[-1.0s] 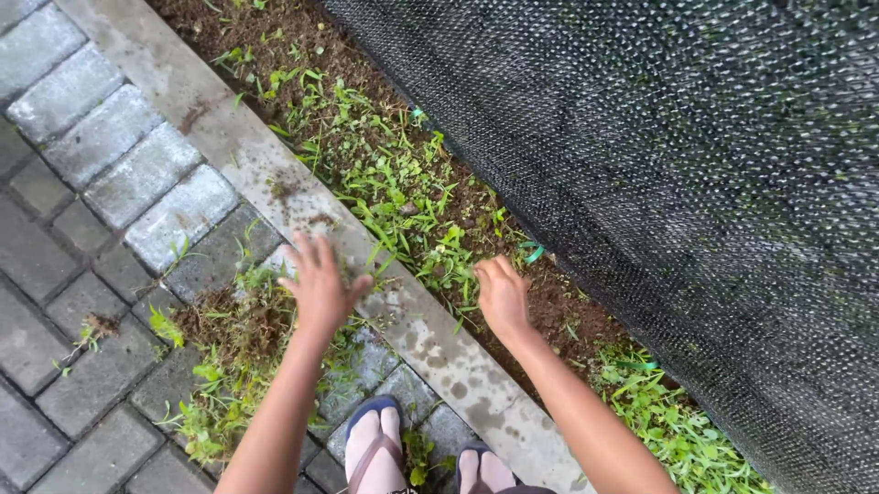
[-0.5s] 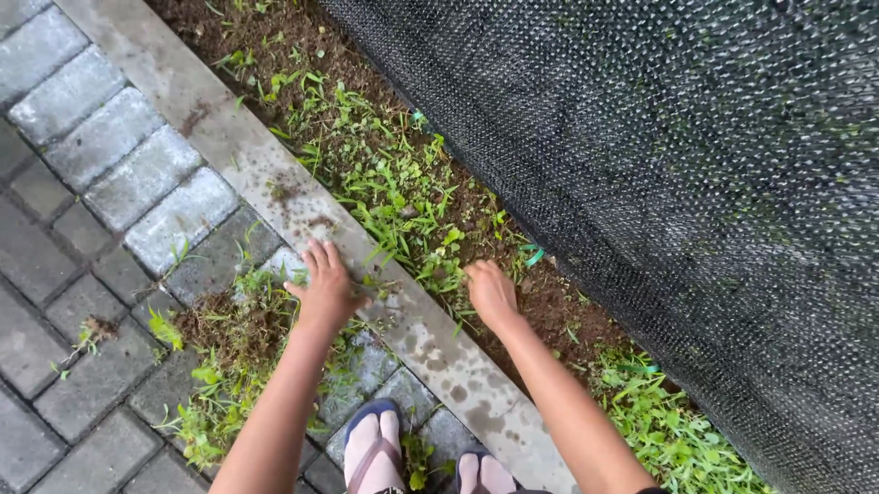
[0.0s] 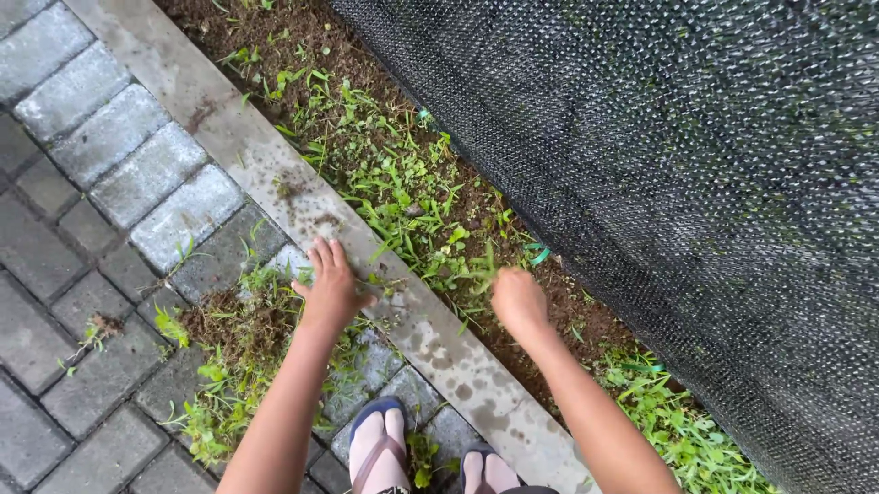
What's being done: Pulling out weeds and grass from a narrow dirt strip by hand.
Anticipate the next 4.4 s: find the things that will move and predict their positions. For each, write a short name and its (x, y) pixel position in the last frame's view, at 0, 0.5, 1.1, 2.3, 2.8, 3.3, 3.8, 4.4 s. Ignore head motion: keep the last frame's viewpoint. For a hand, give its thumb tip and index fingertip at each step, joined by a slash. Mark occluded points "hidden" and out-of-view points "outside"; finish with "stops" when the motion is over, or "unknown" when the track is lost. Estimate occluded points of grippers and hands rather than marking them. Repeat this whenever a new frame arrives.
small clump of green weeds and grass: (485, 274) (482, 282) (512, 288) (494, 295) (523, 318) (545, 289) (312, 326) (312, 326)
left hand: (373, 304)/(331, 236) (379, 301)/(336, 235) (376, 300)/(335, 234) (374, 301)/(330, 235) (391, 284)/(413, 240) (409, 291)/(431, 246) (464, 292)/(471, 251) (453, 304)/(463, 284)
right hand: (513, 291)/(506, 293) (490, 275)/(502, 278) (520, 283)/(534, 271) (504, 308)/(493, 297) (534, 327)/(536, 318) (546, 302)/(539, 305) (419, 340)/(417, 309) (520, 280)/(518, 280)

